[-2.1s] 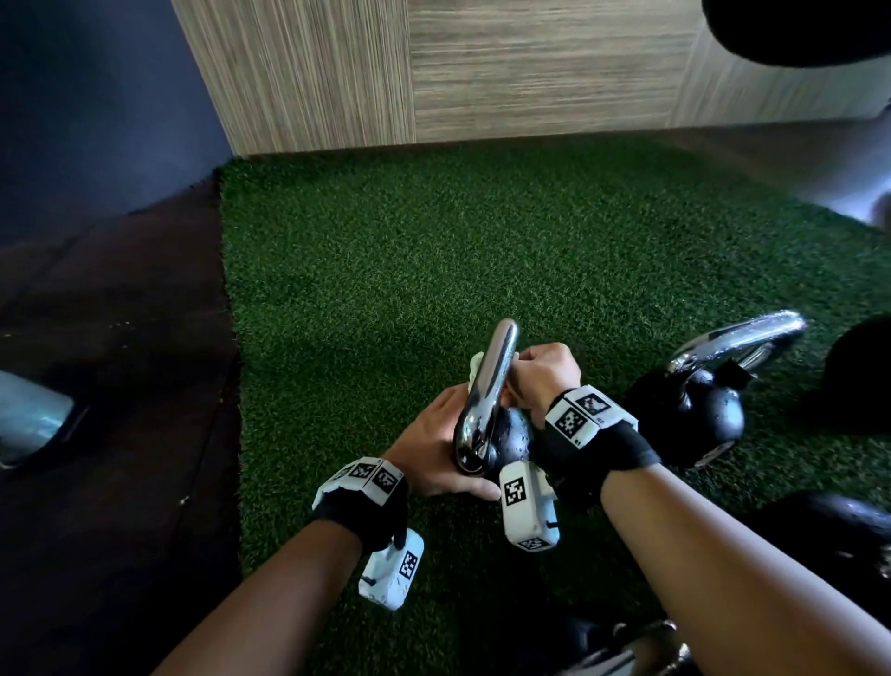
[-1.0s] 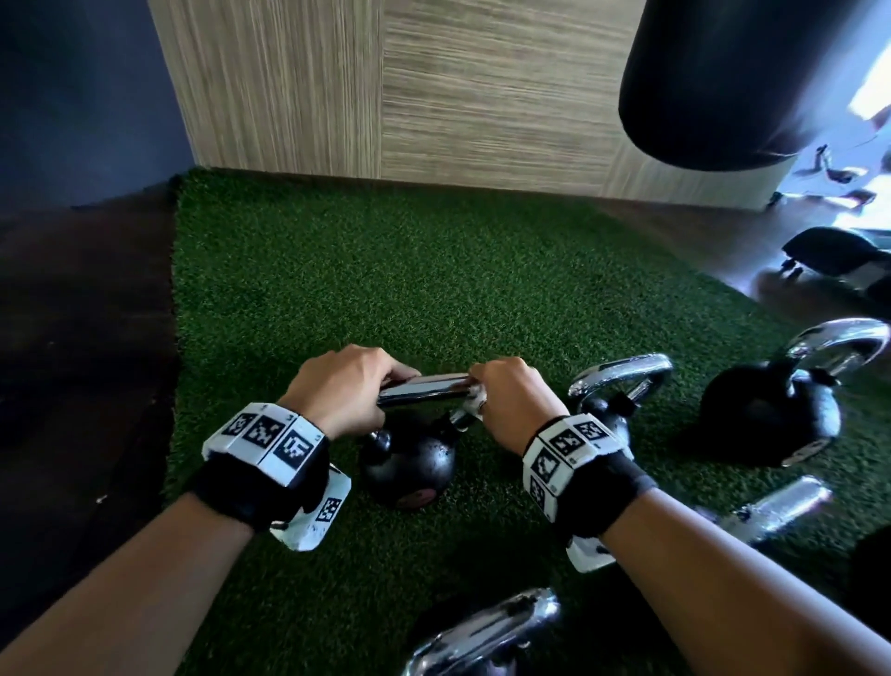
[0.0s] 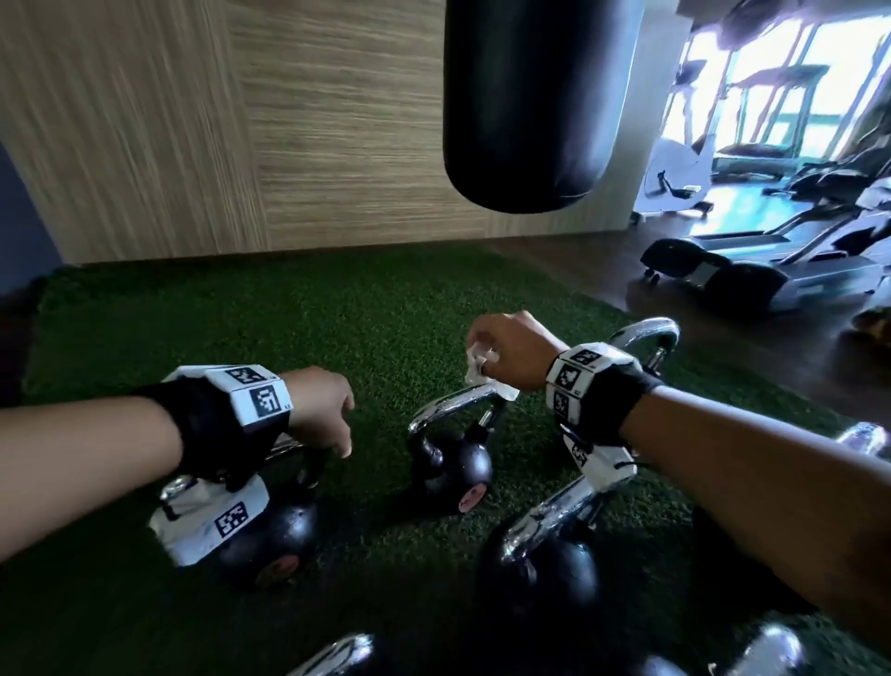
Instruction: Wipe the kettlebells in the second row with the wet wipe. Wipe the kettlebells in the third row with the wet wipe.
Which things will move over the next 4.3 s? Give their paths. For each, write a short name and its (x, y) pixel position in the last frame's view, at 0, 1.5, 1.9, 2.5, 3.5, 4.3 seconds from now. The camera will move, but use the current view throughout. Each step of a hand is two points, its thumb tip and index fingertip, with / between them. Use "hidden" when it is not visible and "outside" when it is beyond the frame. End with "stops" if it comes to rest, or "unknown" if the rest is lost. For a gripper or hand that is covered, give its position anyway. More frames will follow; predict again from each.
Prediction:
white wet wipe: (484, 374) (483, 387) (500, 382) (520, 403) (508, 368) (461, 366)
small black kettlebell with chrome handle: (455, 449) (472, 447) (473, 447) (474, 446) (491, 443) (491, 443)
left hand: (350, 448)/(349, 405) (466, 442)/(431, 459) (462, 444)/(434, 445) (455, 448)/(422, 440) (390, 375)/(396, 372) (461, 358)/(457, 349)
right hand: (485, 360)/(471, 352) (479, 392)/(471, 380) (497, 387)/(487, 376) (513, 398)/(511, 396) (521, 372)/(505, 361) (504, 380)/(489, 342)

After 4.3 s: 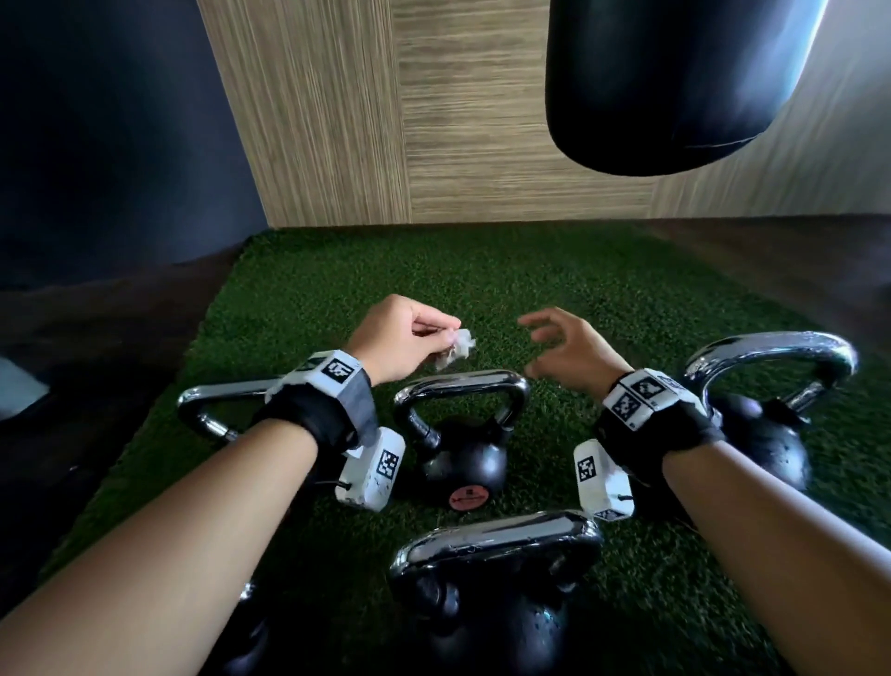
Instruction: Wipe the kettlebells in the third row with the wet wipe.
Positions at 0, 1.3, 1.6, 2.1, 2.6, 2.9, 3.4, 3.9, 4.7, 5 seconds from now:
white wet wipe: (455, 346) (395, 403) (398, 419) (425, 432) (423, 404) (430, 400) (444, 391) (463, 363) (452, 427) (449, 456)
small black kettlebell with chrome handle: (464, 442) (466, 442) (465, 442) (475, 442) (470, 433) (474, 433) (478, 429) (477, 431) stops
left hand: (453, 337)/(456, 326) (387, 407)/(393, 386) (391, 424)/(396, 405) (428, 429)/(418, 420) (428, 388)/(421, 392) (447, 377)/(444, 390) (467, 356)/(460, 359) (456, 361)/(460, 348) (440, 436)/(444, 421) (444, 461)/(446, 444)
right hand: (522, 375)/(516, 328) (486, 439)/(489, 412) (488, 441)/(494, 410) (499, 443)/(502, 414) (504, 465)/(506, 457) (491, 472)/(480, 464) (477, 454)/(476, 423) (478, 455)/(478, 425) (480, 455)/(487, 418) (481, 454)/(485, 417)

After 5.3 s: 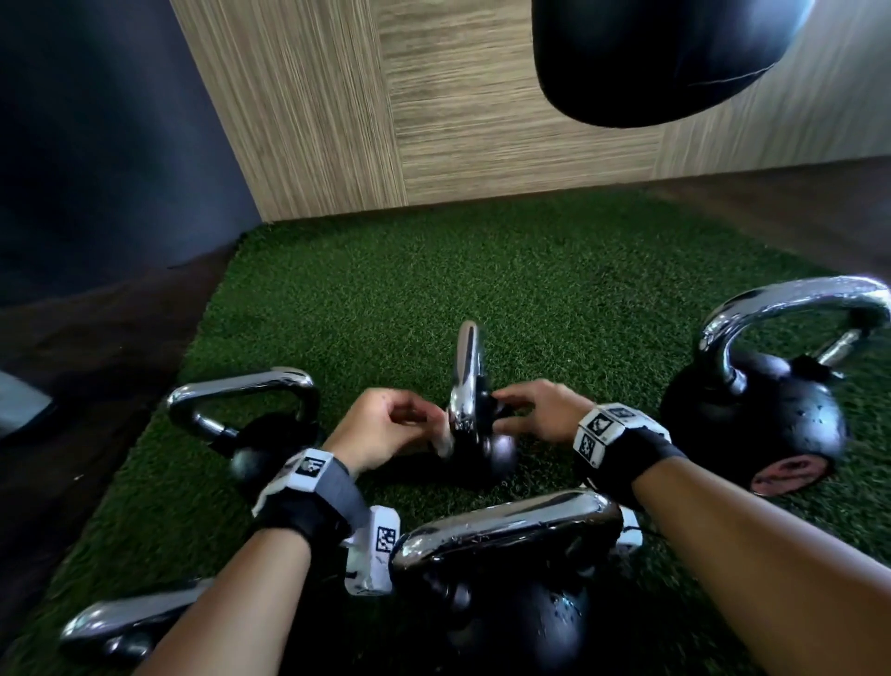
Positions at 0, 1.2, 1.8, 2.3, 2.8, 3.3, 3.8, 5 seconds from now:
white wet wipe: (443, 443) (498, 371) (488, 338) (474, 332) (470, 375) (475, 410) (480, 416) (474, 372)
left hand: (442, 434)/(440, 421) (487, 481)/(490, 430) (493, 471)/(478, 421) (490, 468)/(477, 433) (480, 452)/(492, 416) (483, 455)/(500, 408) (483, 474)/(487, 445) (488, 473)/(469, 437)
right hand: (492, 427)/(484, 399) (495, 366)/(500, 368) (484, 338)/(482, 342) (476, 341)/(477, 333) (477, 380)/(480, 368) (478, 414)/(480, 401) (482, 412)/(466, 415) (465, 390)/(462, 376)

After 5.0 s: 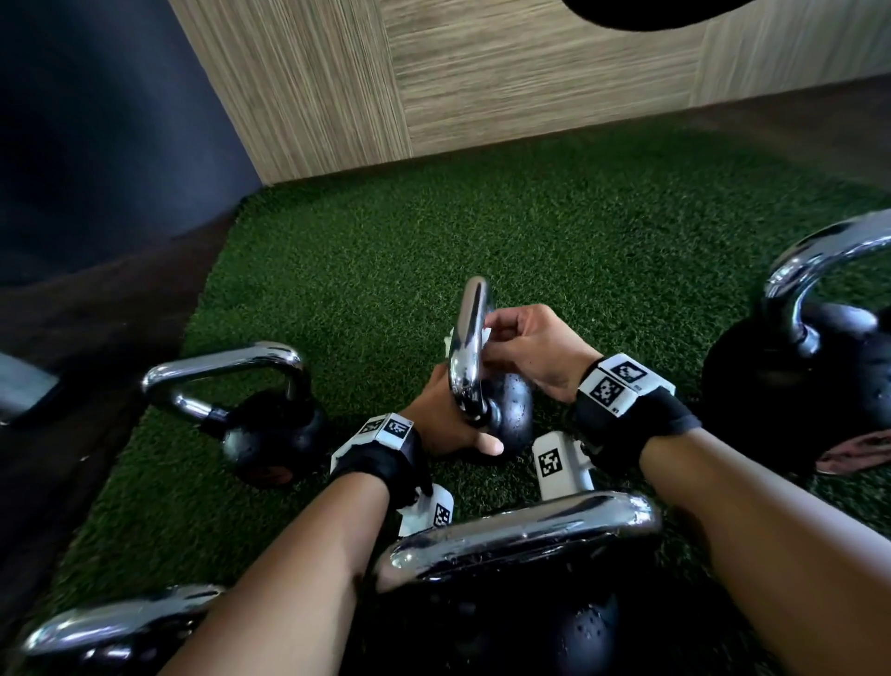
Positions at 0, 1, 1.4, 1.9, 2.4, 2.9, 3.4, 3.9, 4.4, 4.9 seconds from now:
white wet wipe: (480, 340) (491, 309) (494, 311) (498, 313) (520, 324) (517, 333) (570, 476) (532, 558) (520, 544) (632, 530)
small black kettlebell with chrome handle: (486, 382) (486, 378) (487, 380) (476, 398) (457, 392) (448, 402) (411, 481) stops
medium black kettlebell with chrome handle: (522, 588) (522, 588) (522, 588) (522, 588) (522, 588) (522, 588) (522, 588) (523, 609) (523, 604) (526, 623)
left hand: (500, 453)/(480, 411) (496, 450)/(482, 387) (500, 452)/(484, 377) (500, 395)/(471, 341) (413, 359)/(461, 298) (403, 359)/(440, 286) (377, 637)/(421, 519) (523, 669)/(512, 538) (522, 660)/(508, 532) (516, 659)/(512, 542)
right hand: (471, 361)/(467, 345) (488, 319)/(498, 313) (488, 325)/(495, 334) (497, 296)/(457, 268) (521, 300)/(513, 306) (529, 305)/(506, 306) (585, 475)/(550, 448) (571, 599)/(525, 547) (514, 563)/(477, 531) (616, 521)/(612, 528)

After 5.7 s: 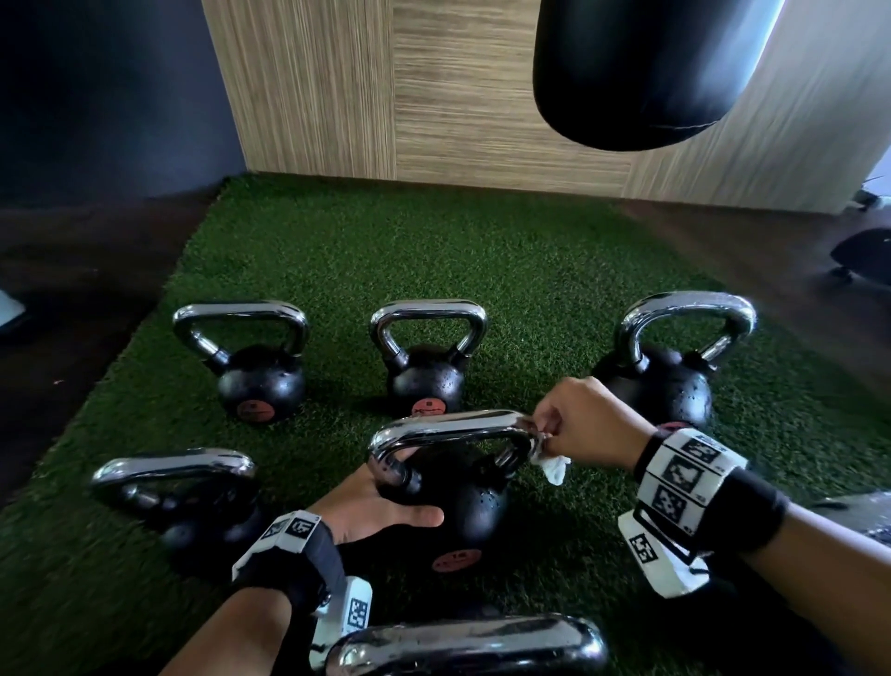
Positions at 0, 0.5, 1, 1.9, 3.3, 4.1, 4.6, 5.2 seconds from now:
white wet wipe: (551, 461) (554, 460) (461, 384) (442, 417) (382, 486) (428, 415) (427, 395) (436, 401)
medium black kettlebell with chrome handle: (454, 488) (454, 490) (454, 490) (456, 489) (451, 490) (444, 459) stops
left hand: (444, 519)/(448, 447) (410, 531)/(421, 465) (439, 348)/(450, 356) (451, 435)/(451, 400) (390, 482)/(389, 480) (429, 419)/(424, 401) (425, 389)/(427, 375) (442, 407)/(433, 396)
right hand: (539, 457)/(546, 456) (542, 462)/(543, 453) (466, 393)/(471, 364) (484, 502)/(488, 464) (499, 503)/(501, 469) (440, 474)/(444, 431) (440, 474)/(445, 428) (441, 472)/(446, 423)

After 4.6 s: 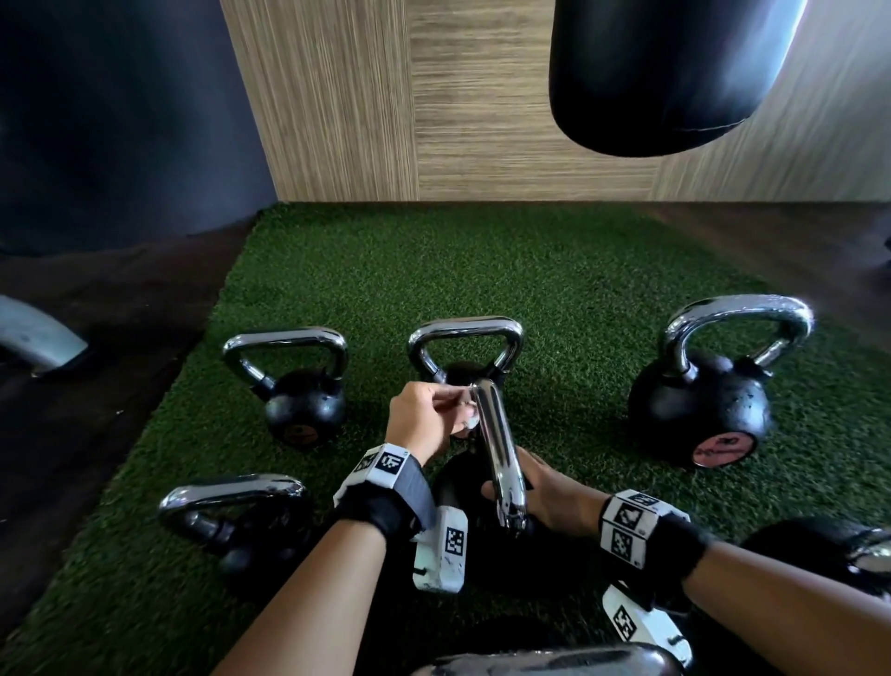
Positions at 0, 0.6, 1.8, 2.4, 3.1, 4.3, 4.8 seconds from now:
white wet wipe: (469, 414) (481, 421) (489, 528) (446, 348) (502, 380) (509, 379) (488, 426)
left hand: (467, 407)/(468, 394) (488, 426)/(478, 415) (494, 546)/(493, 526) (447, 378)/(448, 343) (475, 569)/(460, 422) (486, 542)/(488, 456) (486, 536)/(499, 445)
right hand: (486, 494)/(487, 446) (487, 492)/(488, 441) (487, 497)/(484, 456) (461, 382)/(451, 338) (508, 388)/(508, 373) (510, 384)/(501, 370) (493, 435)/(486, 412)

